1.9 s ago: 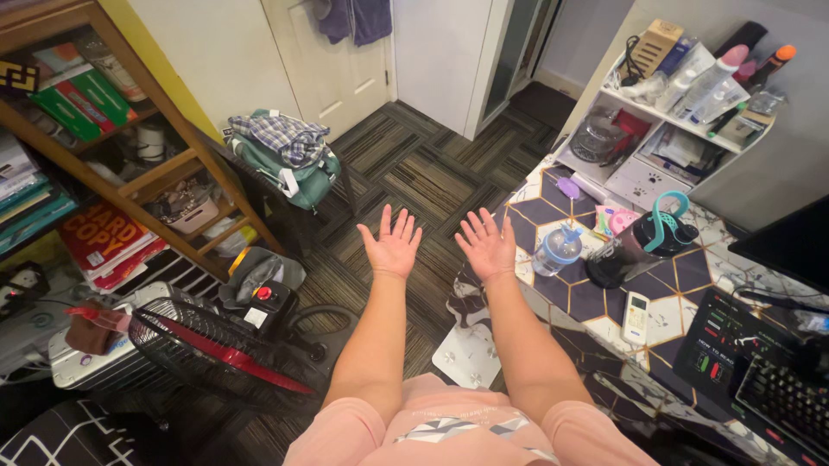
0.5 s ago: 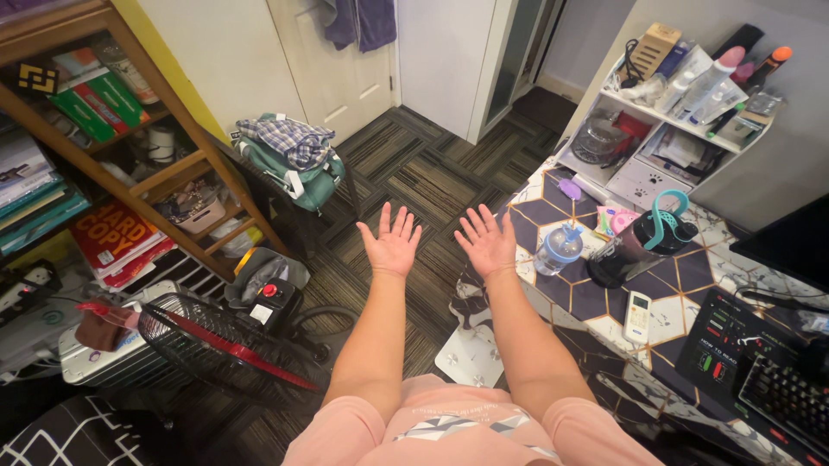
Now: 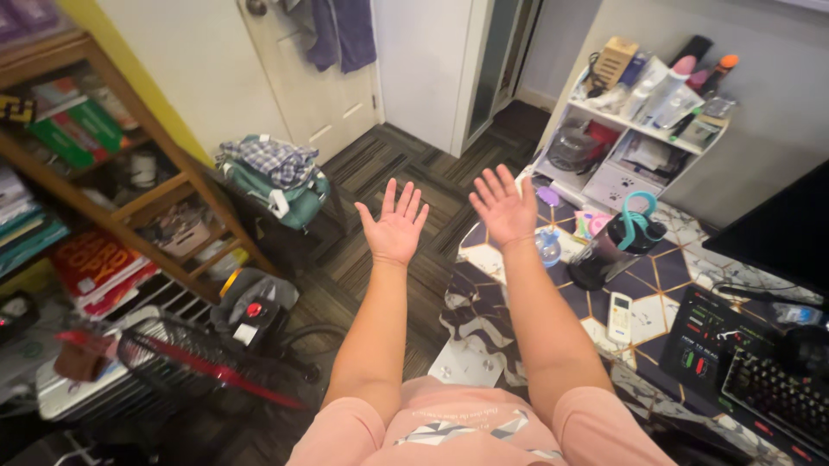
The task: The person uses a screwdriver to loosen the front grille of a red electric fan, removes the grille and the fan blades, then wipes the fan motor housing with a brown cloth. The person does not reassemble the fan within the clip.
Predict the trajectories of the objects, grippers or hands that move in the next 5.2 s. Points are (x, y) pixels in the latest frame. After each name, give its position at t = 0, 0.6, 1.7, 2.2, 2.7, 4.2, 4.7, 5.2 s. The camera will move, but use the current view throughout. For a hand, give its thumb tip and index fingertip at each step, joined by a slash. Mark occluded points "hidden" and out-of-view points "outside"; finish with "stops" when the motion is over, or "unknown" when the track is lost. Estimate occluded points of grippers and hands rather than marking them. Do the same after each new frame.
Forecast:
orange and black screwdriver: (710, 82) (710, 82) (737, 92) (578, 77) (324, 278) (124, 280) (127, 300) (116, 303)
left hand: (353, 204)/(394, 179) (445, 177)/(482, 157) (451, 176)/(479, 159) (403, 226)/(431, 203) outside/(189, 401) (177, 415)/(185, 412) (181, 330)/(208, 315) (183, 314)/(202, 305)
right hand: (527, 178)/(499, 167) (701, 123)/(701, 119) (735, 79)/(747, 68) (598, 85)/(613, 75) (362, 268)/(354, 269) (224, 273)/(218, 277) (225, 331)/(231, 321) (206, 342)/(211, 329)

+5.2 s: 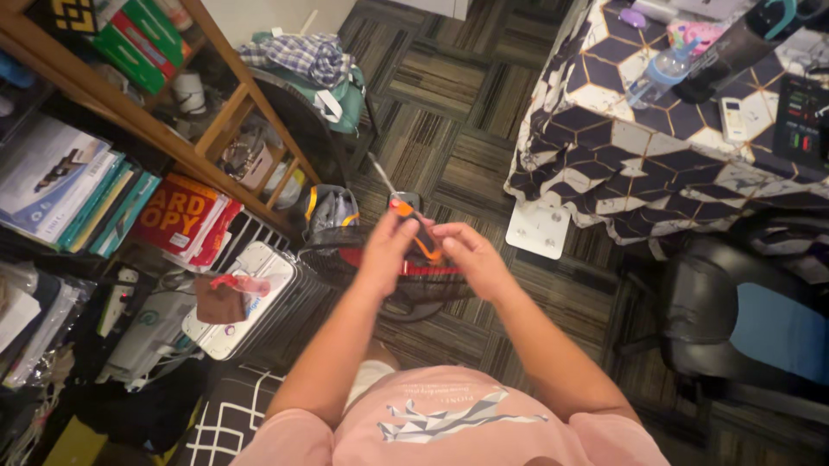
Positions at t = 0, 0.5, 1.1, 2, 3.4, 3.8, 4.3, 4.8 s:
orange and black screwdriver: (405, 211) (267, 256) (309, 256) (355, 273) (389, 248) (410, 260) (466, 313) (476, 312)
red and black electric fan: (404, 261) (402, 271) (417, 270) (461, 300) (487, 282) (476, 314) stops
left hand: (413, 223)/(419, 212) (268, 251)/(275, 254) (311, 260)/(314, 257) (358, 280)/(356, 271) (392, 257)/(390, 254) (409, 268)/(414, 254) (455, 316)/(465, 305) (465, 314)/(476, 304)
right hand: (446, 244)/(437, 233) (514, 272)/(501, 269) (510, 287)/(493, 281) (558, 349)/(546, 340) (576, 324)/(564, 314) (538, 315)/(551, 296) (513, 323)/(532, 307) (512, 325)/(530, 308)

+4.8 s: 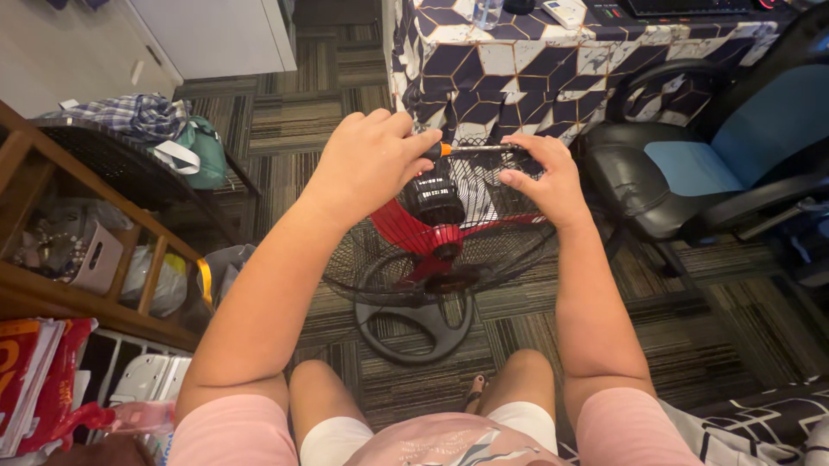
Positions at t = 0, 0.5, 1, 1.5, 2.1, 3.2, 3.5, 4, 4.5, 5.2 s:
left hand: (428, 170)/(434, 134) (425, 168)/(431, 134) (424, 169)/(432, 133) (423, 168)/(430, 134) (423, 168)/(428, 136) (422, 157)/(423, 138) (420, 153)/(424, 137) (423, 164)/(426, 136) (431, 161)/(427, 140) (428, 157)/(417, 135)

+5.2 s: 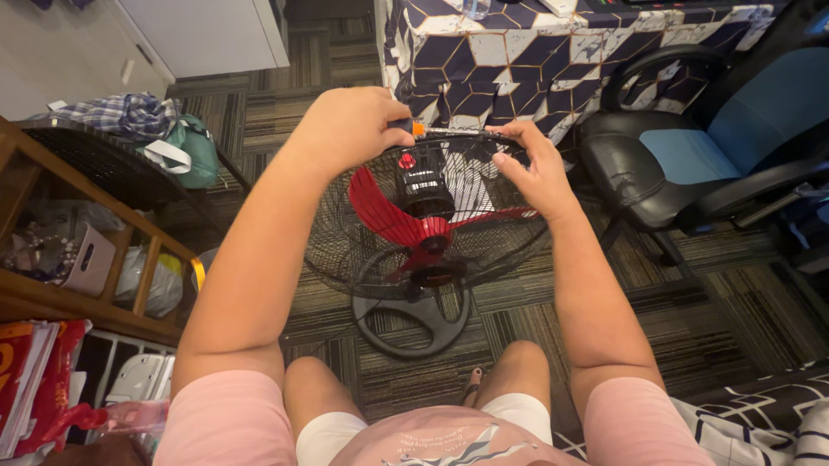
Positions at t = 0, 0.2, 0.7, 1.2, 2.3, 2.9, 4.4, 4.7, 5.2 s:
left hand: (413, 142)/(401, 121) (416, 140)/(400, 123) (409, 165)/(396, 121) (412, 132)/(397, 120) (413, 126)/(394, 127) (414, 132)/(394, 127) (424, 151)/(403, 112) (416, 147)/(400, 127) (433, 137)/(409, 113)

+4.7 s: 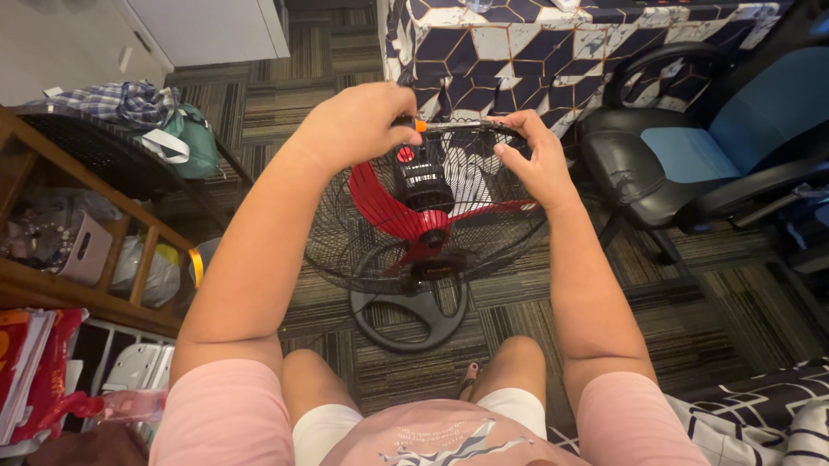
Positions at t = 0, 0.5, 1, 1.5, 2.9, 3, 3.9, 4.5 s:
left hand: (417, 141)/(402, 120) (435, 131)/(411, 106) (403, 148)/(406, 111) (412, 126)/(404, 100) (419, 116)/(396, 108) (419, 133)/(397, 103) (410, 118)/(396, 101) (394, 147)/(392, 109)

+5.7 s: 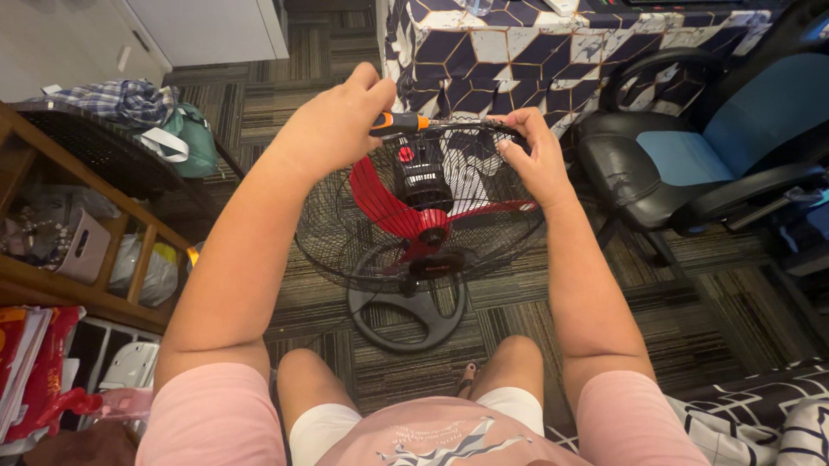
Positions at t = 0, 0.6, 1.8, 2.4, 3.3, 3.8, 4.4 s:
left hand: (377, 146)/(380, 106) (401, 112)/(400, 94) (385, 152)/(377, 107) (392, 120)/(381, 110) (387, 87)/(378, 108) (379, 140)/(366, 97) (381, 75)/(361, 95)

